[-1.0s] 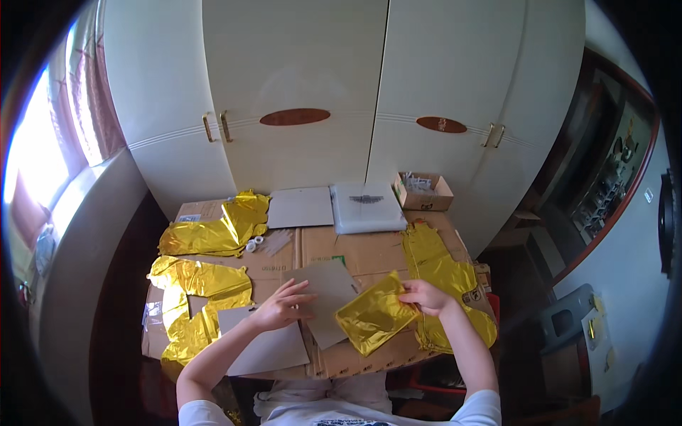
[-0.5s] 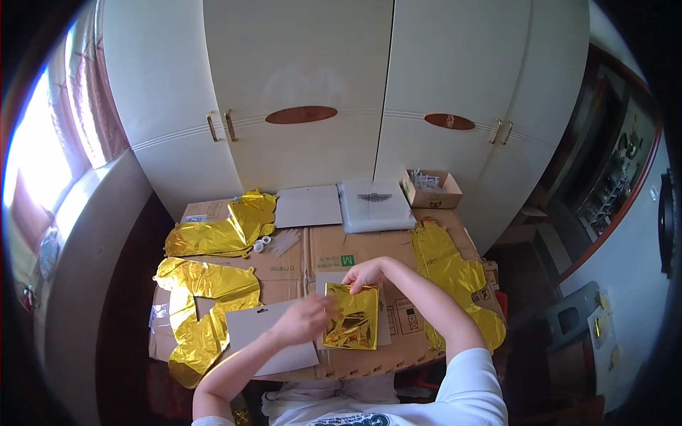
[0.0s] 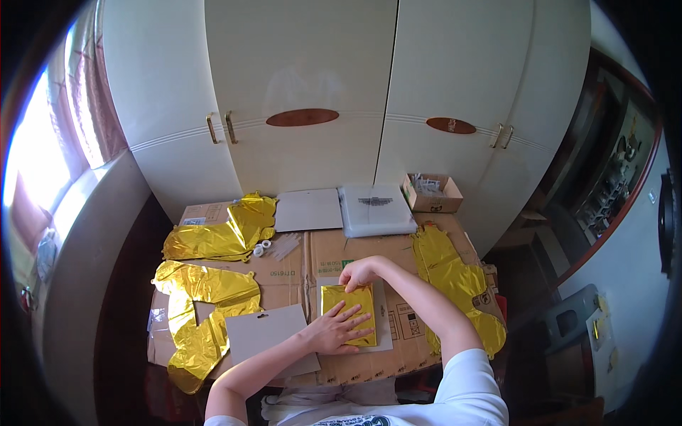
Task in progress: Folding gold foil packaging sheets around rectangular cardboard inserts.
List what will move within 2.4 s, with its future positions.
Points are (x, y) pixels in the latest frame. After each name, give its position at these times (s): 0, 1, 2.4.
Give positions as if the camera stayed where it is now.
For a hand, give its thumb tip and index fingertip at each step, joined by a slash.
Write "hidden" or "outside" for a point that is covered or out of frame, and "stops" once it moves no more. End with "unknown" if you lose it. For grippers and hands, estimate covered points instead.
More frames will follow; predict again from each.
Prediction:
left hand: (358, 349)/(373, 329) (359, 349)/(373, 327) (334, 343)/(339, 291)
right hand: (346, 293)/(340, 293) (361, 298)/(359, 281) (353, 336)/(358, 298)

